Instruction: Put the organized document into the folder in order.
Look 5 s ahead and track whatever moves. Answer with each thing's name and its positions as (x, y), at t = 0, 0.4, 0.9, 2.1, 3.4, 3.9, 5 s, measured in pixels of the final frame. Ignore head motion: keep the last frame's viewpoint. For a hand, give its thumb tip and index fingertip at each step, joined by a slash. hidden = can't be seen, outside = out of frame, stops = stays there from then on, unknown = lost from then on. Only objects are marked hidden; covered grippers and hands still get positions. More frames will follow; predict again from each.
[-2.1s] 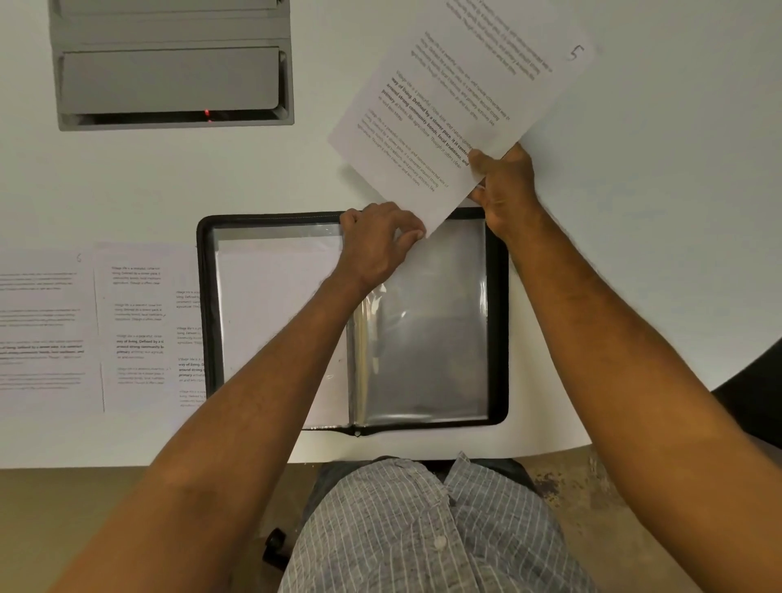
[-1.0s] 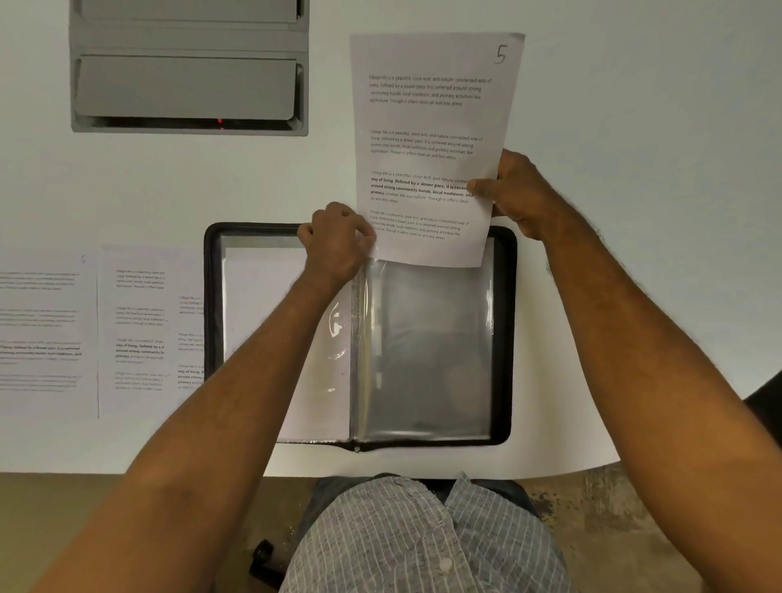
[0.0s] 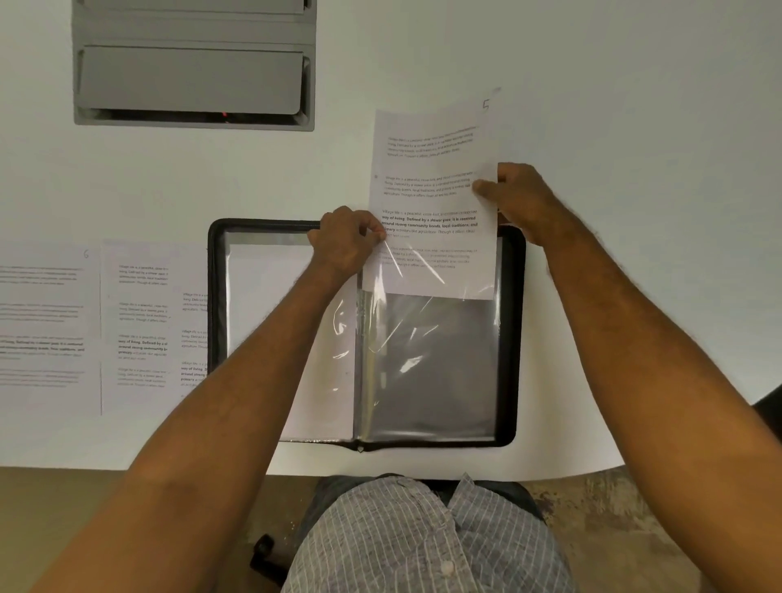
printed sheet numbered 5: (433, 203) (431, 211) (429, 215) (433, 251) (428, 316) (428, 316) (430, 332)
left hand: (381, 233)/(381, 237) (377, 232)/(378, 237) (383, 235)/(383, 238) (369, 229)/(366, 235) (402, 250)/(400, 229) (408, 253)/(404, 221) (415, 239)/(409, 244)
right hand: (475, 182)/(472, 175) (472, 175)/(469, 175) (468, 193)/(468, 182) (473, 185)/(472, 181) (456, 230)/(442, 228) (451, 241)/(441, 238) (475, 258)/(494, 233)

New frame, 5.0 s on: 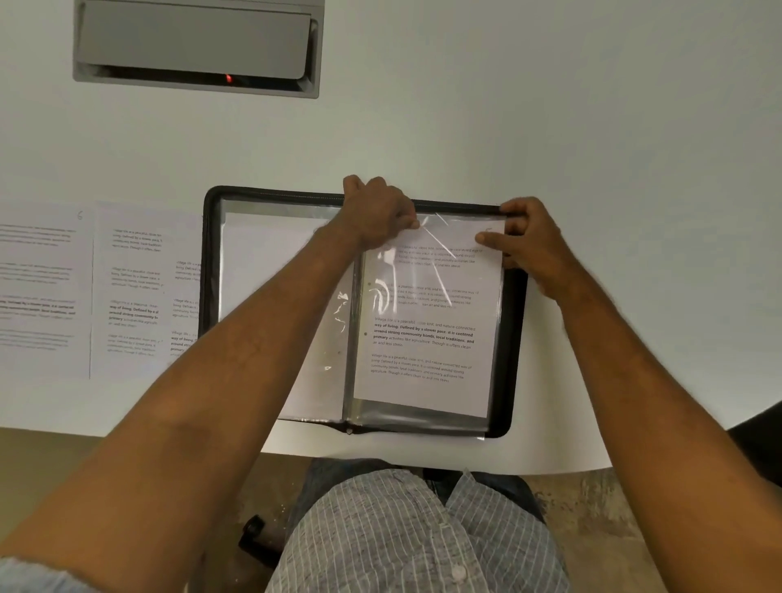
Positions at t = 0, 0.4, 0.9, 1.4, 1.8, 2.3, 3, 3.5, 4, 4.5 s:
printed sheet numbered 5: (428, 315) (426, 320) (425, 321) (424, 334) (390, 345) (263, 337) (277, 330) (272, 319) stops
printed sheet numbered 6: (34, 292) (34, 292) (34, 292) (34, 292) (34, 292) (34, 292) (34, 292) (34, 292) (47, 292) (56, 294)
black zip folder with clear sleeves: (359, 313) (358, 313) (358, 315) (357, 316) (351, 321) (343, 331) (359, 322) stops
left hand: (417, 216)/(411, 222) (423, 214)/(411, 225) (416, 213)/(408, 216) (406, 211)/(410, 211) (367, 272)/(367, 269) (197, 291)/(242, 299) (252, 367)/(255, 341) (115, 329)/(112, 313) (44, 328)/outside (28, 325)/outside
right hand: (479, 237)/(501, 213) (467, 298)/(485, 288) (464, 322)/(469, 311) (462, 336)/(466, 327) (408, 346)/(407, 327) (233, 345)/(245, 326) (310, 372)/(328, 343) (342, 374)/(354, 352) (249, 368)/(274, 334) (255, 367)/(279, 334)

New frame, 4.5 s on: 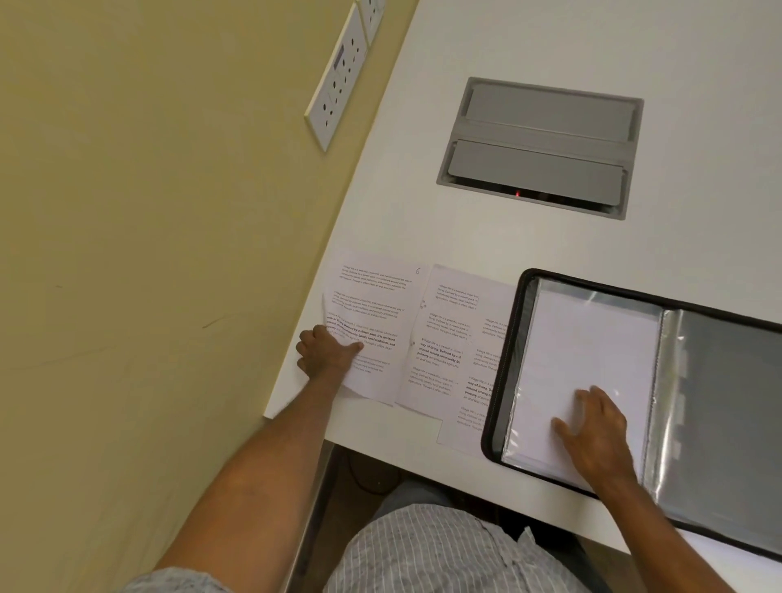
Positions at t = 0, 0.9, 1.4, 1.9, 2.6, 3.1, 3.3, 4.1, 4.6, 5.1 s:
printed sheet numbered 6: (367, 325) (528, 318) (753, 415) (703, 430) (773, 419) (771, 353) (728, 302) (714, 249) (736, 233) outside
left hand: (359, 345)/(325, 336) (545, 306)/(535, 298) (694, 429)/(687, 402) (655, 450)/(644, 441) (696, 432)/(698, 436) (725, 352)/(725, 352) (689, 313)/(695, 310) (684, 270)/(690, 266) (708, 254)/(705, 252) (744, 248)/(745, 259)
right hand: (558, 426)/(581, 399) (592, 401)/(598, 386) outside (777, 479)/(778, 482) outside outside outside (772, 398)/outside outside outside

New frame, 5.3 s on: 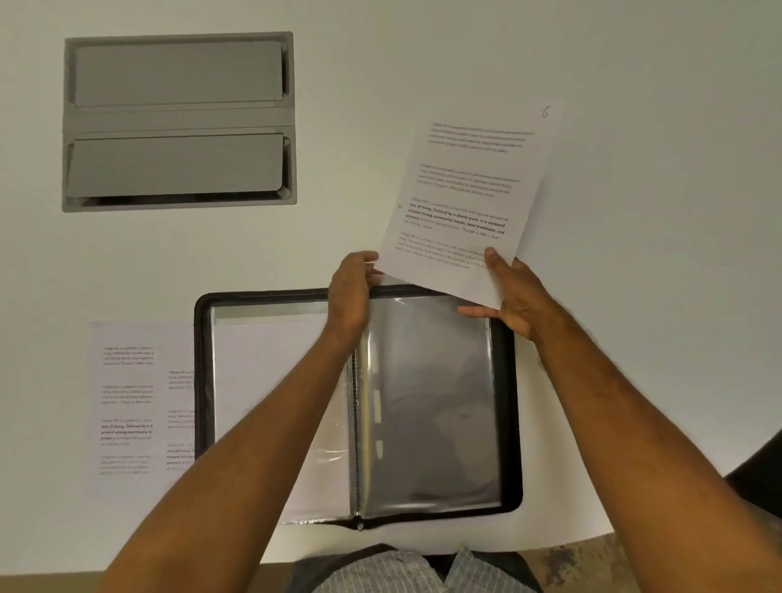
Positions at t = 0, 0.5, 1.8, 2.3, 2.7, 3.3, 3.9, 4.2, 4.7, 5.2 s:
printed sheet numbered 6: (470, 199) (480, 209) (458, 208) (510, 173) (484, 198) (456, 211) (457, 209) (451, 216) (445, 218) (430, 242)
left hand: (362, 263)/(378, 259) (430, 323)/(428, 307) (435, 308)/(425, 311) (439, 308)/(432, 309) (442, 306)/(429, 307) (396, 307)/(398, 313) (397, 307)/(392, 303) (397, 306)/(390, 302) (374, 304)/(375, 304) (376, 302)/(376, 302)
right hand: (484, 252)/(477, 252) (486, 262)/(477, 257) (500, 232)/(493, 229) (488, 242)/(505, 218) (479, 256)/(488, 230) (477, 258)/(474, 234) (478, 255)/(474, 233) (477, 260)/(472, 240) (470, 261)/(464, 240) (467, 277)/(457, 258)

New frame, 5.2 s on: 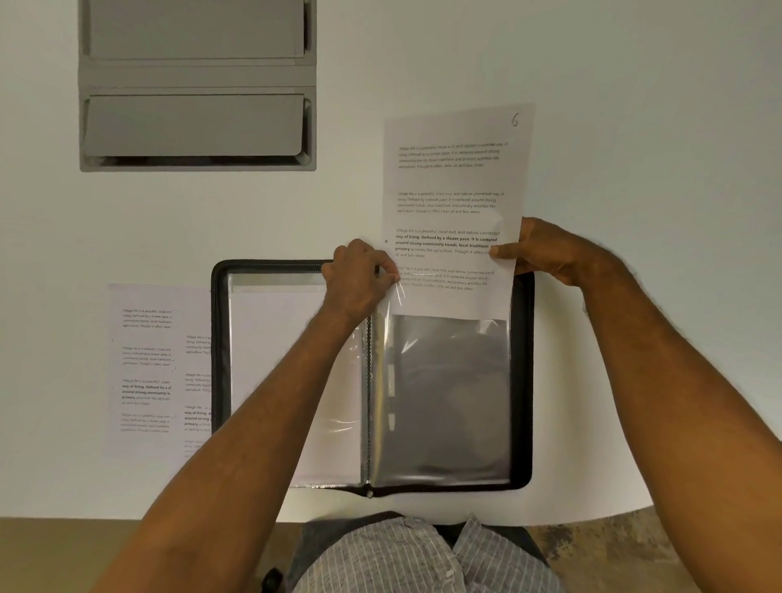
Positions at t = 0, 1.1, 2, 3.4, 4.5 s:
printed sheet numbered 6: (453, 215) (440, 283) (442, 311) (441, 373) (410, 413)
black zip folder with clear sleeves: (370, 373) (371, 372) (369, 372) (369, 372) (367, 394)
left hand: (395, 275)/(395, 275) (389, 273)/(390, 274) (393, 274)/(393, 277) (389, 276)/(392, 279) (385, 355)/(391, 358)
right hand: (490, 253)/(481, 234) (487, 238)/(482, 226) (471, 232)/(462, 215) (439, 293)/(452, 285) (435, 423)/(415, 403)

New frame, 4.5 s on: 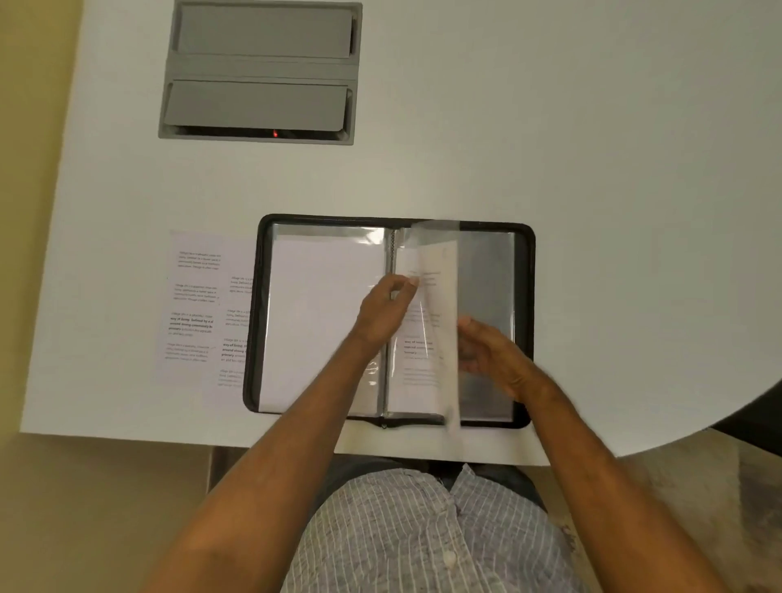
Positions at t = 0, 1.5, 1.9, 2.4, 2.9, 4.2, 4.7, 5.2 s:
printed sheet numbered 6: (428, 333) (327, 328) stops
printed sheet numbered 7: (195, 308) (195, 308) (195, 308) (195, 308) (199, 311) (195, 212) (378, 309) (374, 313)
left hand: (410, 275)/(413, 286) (285, 323)/(256, 298) (286, 323)/(256, 298) (238, 309)/(206, 299) (206, 314)/(160, 309) (141, 202)/(157, 218) (336, 302)/(341, 302) (335, 304)/(342, 304)
right hand: (452, 319)/(433, 323) (427, 364)/(505, 374) (433, 365)/(495, 367) (434, 370)/(459, 370) (435, 368)/(479, 357) (434, 368)/(501, 373) (445, 372)/(486, 360) (447, 349)/(478, 350)

